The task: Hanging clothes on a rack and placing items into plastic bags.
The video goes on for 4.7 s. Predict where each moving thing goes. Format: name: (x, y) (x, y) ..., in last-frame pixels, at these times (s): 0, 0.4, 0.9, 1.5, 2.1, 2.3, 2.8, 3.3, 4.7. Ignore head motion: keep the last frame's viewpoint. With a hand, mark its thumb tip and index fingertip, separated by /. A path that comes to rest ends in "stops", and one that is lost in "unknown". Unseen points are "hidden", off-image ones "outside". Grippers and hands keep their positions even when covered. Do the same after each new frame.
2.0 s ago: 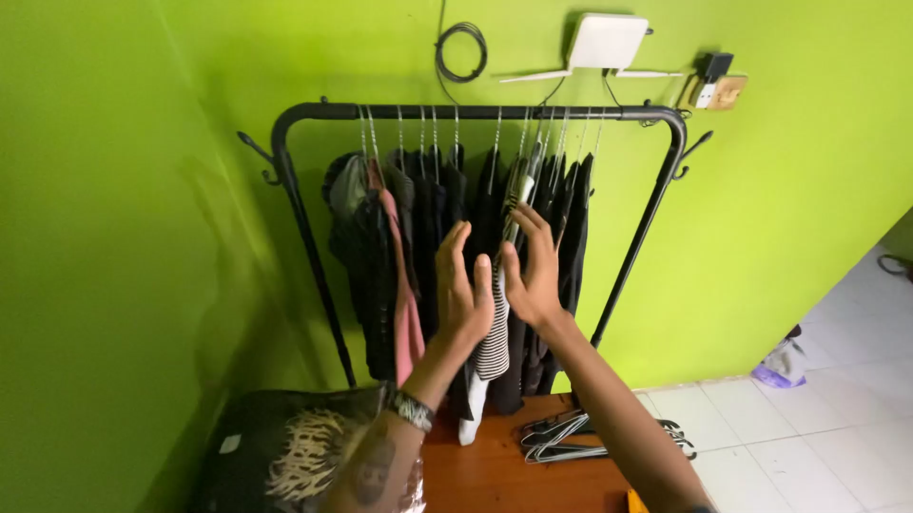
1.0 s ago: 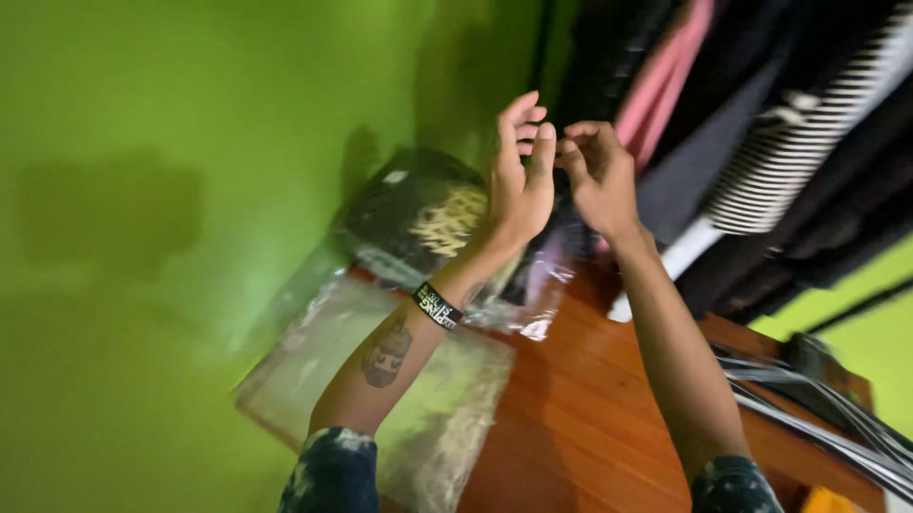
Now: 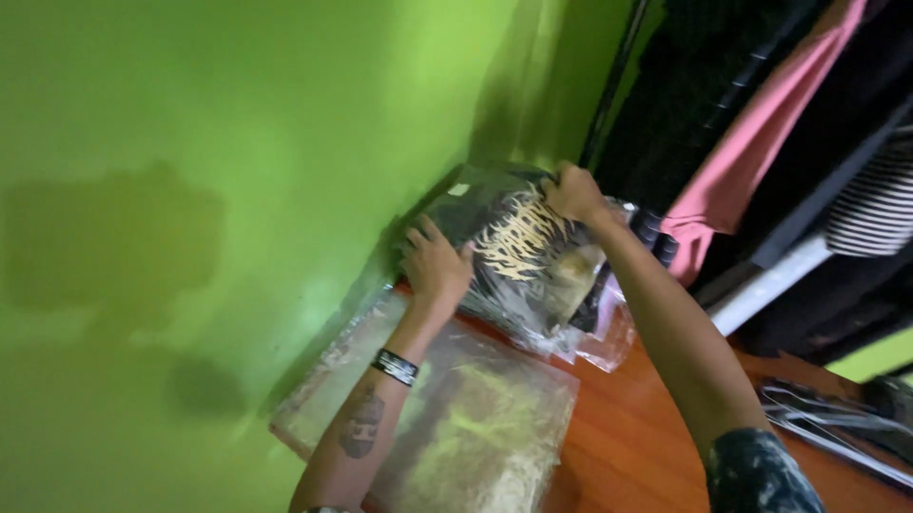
black T-shirt with gold graphic print: (516, 242) (545, 270) (706, 440) outside outside (712, 507) (679, 488) (677, 501) outside
clear plastic bag: (521, 249) (546, 275) (704, 441) outside outside (704, 506) (677, 487) (688, 505) outside
left hand: (472, 247)/(419, 218) (459, 243)/(440, 194) (618, 295)/(622, 251) (643, 398)/(635, 350) (720, 420)/(689, 405) (713, 383)/(677, 388) (622, 399)/(614, 405) (610, 429)/(607, 429) (599, 415)/(589, 410)
right hand: (542, 185)/(554, 180) (589, 223)/(597, 187) (839, 406)/(839, 359) outside/(817, 480) outside outside outside outside outside

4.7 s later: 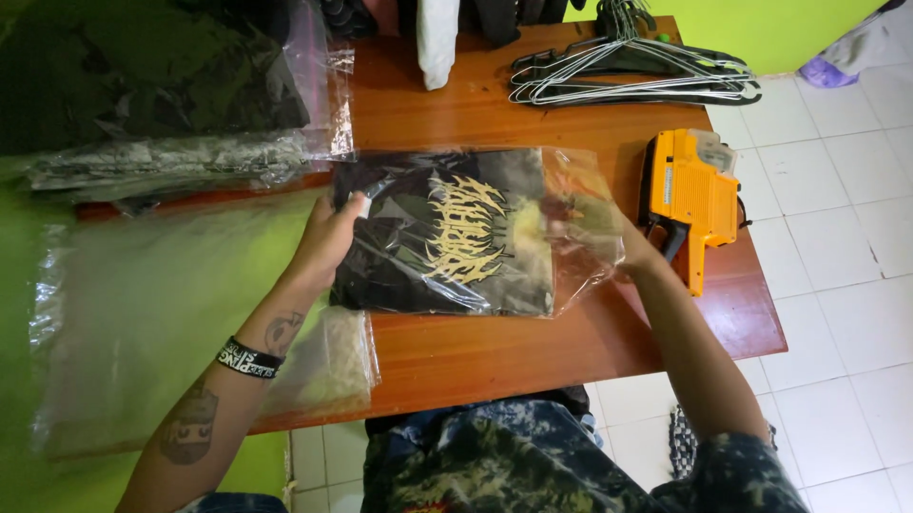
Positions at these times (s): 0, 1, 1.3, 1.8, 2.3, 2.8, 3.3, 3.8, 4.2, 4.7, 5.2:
black T-shirt with gold graphic print: (454, 231) (500, 236) stops
clear plastic bag: (475, 231) (378, 232) (300, 203) (300, 164) (384, 76) outside (481, 178) (500, 187) (502, 194) (498, 201) (494, 200)
left hand: (361, 197)/(360, 199) (245, 144)/(260, 146) (160, 39)/(171, 42) outside outside (417, 100)/(418, 109) (474, 285)/(487, 257) (508, 310)/(505, 240) (459, 269)/(432, 213) (465, 292)/(428, 227) (498, 251)/(464, 191)
right hand: (549, 230)/(536, 202) (586, 208)/(592, 196) (592, 202)/(603, 186) (487, 227)/(486, 234) (487, 162)/(466, 154) (586, 114)/(586, 100) (520, 265)/(544, 209) (579, 263)/(579, 233) (600, 263)/(622, 227) (595, 293)/(594, 278) (500, 260)/(513, 209)

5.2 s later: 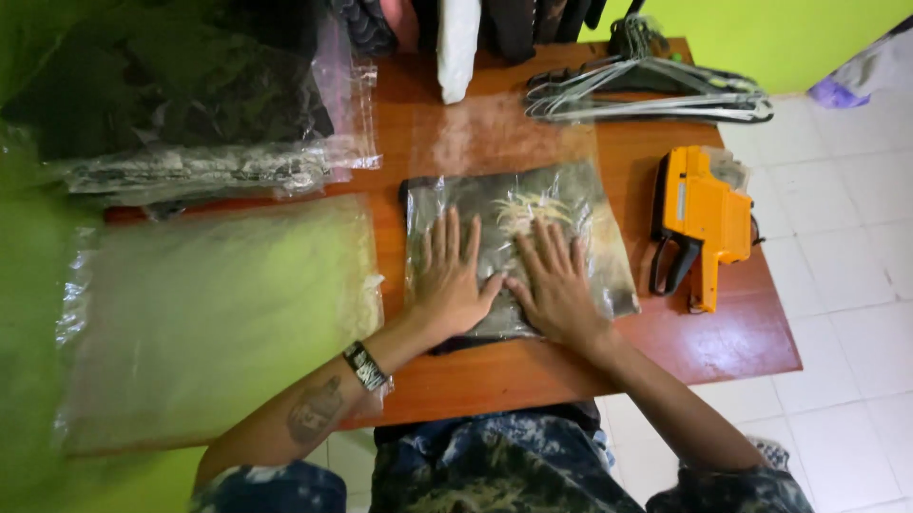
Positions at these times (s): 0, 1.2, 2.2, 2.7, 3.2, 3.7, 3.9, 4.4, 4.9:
clear plastic bag: (505, 221) (496, 253) (501, 267) (504, 243) (312, 261) (173, 350) (177, 357) (188, 351) (179, 338)
left hand: (507, 270)/(476, 211) (471, 267)/(449, 215) (419, 222)/(398, 193) (417, 257)/(417, 236) (225, 307)/(244, 299) (50, 436)/(84, 413) (66, 450)/(87, 435) (110, 424)/(83, 433) (194, 341)/(117, 325)
right hand: (509, 279)/(523, 230) (543, 276)/(564, 222) (570, 213)/(579, 209) (596, 162)/(586, 178) (384, 150)/(361, 116) (145, 235)/(62, 206) (128, 239)/(39, 234) (165, 342)/(149, 289) (191, 324)/(179, 268)

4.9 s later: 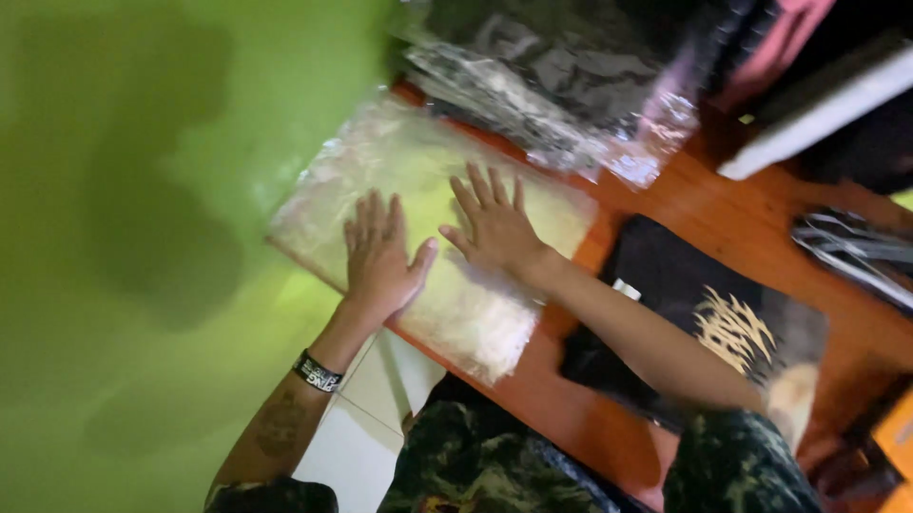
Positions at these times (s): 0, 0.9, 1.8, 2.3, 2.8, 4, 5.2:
black T-shirt with gold graphic print: (706, 331) (688, 342) (712, 350) (710, 350) (709, 352) (826, 284) (690, 343)
left hand: (434, 244)/(394, 195) (576, 298)/(572, 259) (683, 312)/(669, 301) (694, 302)/(665, 317) (684, 323)/(682, 304) (843, 218)/(831, 212) (692, 299)/(676, 270)
right hand: (442, 231)/(457, 179) (664, 247)/(670, 213) (751, 267)/(777, 256) (753, 272)/(778, 263) (769, 276)/(796, 270) outside (889, 465)/(893, 412)

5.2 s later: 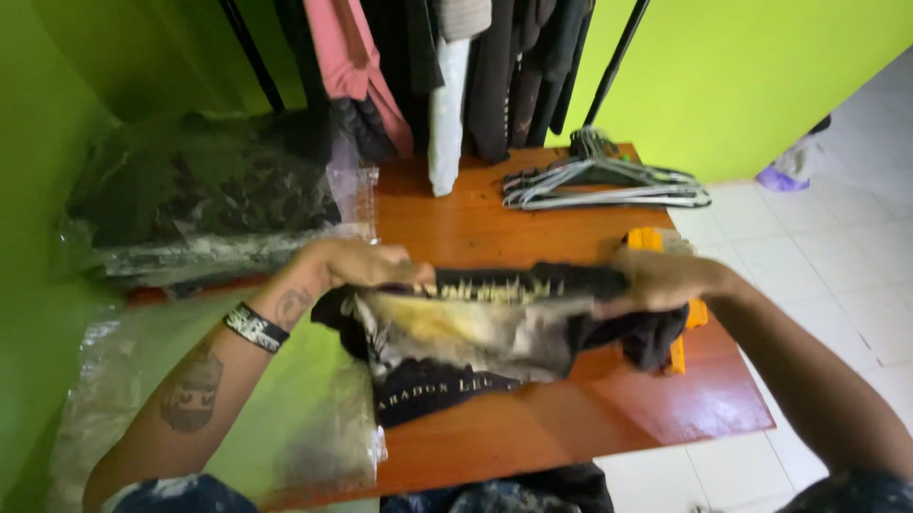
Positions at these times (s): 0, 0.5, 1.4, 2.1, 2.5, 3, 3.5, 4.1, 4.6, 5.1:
black T-shirt with gold graphic print: (485, 331) (525, 297) (508, 332) (508, 342) (521, 366) (517, 380) (508, 399) (514, 387) stops
orange price label gun: (668, 271) (668, 271) (668, 271) (668, 271) (668, 271) (668, 271) (668, 271) (668, 271) (693, 280) (780, 252)
left hand: (418, 308)/(403, 297) (448, 312)/(460, 292) (451, 256)/(429, 255) (453, 222)/(449, 212) (494, 246)/(487, 215) (496, 303)/(486, 260) (517, 294)/(512, 280) (553, 304)/(555, 284) (566, 312)/(568, 271) (582, 321)/(574, 264)
right hand: (607, 313)/(591, 280) (630, 305)/(595, 274) (577, 265)/(588, 247) (521, 457)/(525, 447) (520, 269)/(516, 257) (503, 307)/(515, 274) (499, 359)/(518, 323) (679, 344)/(740, 343) (688, 325)/(717, 315) (760, 324)/(815, 311)

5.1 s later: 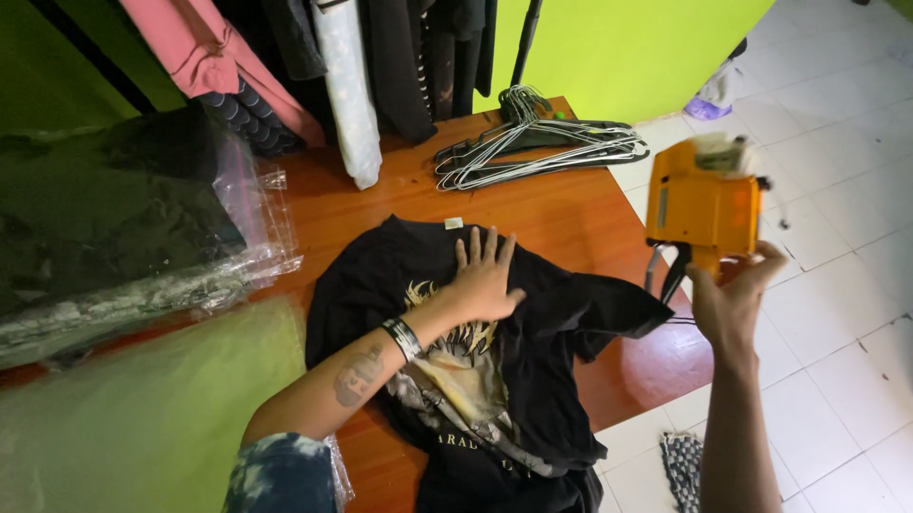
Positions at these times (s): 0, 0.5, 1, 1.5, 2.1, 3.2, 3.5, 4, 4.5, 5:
orange price label gun: (703, 207) (478, 145) (392, 133) (371, 155) (395, 205) (400, 211) (389, 160) (425, 127) (428, 115) (420, 108)
left hand: (525, 289)/(510, 230) (527, 204)/(535, 172) (432, 196)/(432, 177) (403, 208)/(407, 189) (380, 218)/(387, 208) (381, 233)/(391, 191) (398, 190)/(397, 140) (462, 177)/(438, 114) stops
right hand: (696, 266)/(746, 247) (539, 215)/(562, 176) (509, 243)/(518, 228) (502, 264)/(515, 240) (456, 282)/(458, 240) (466, 217)/(467, 125) (480, 192)/(467, 138) (515, 173)/(526, 113) (538, 144)/(543, 117) (551, 137)/(554, 122)

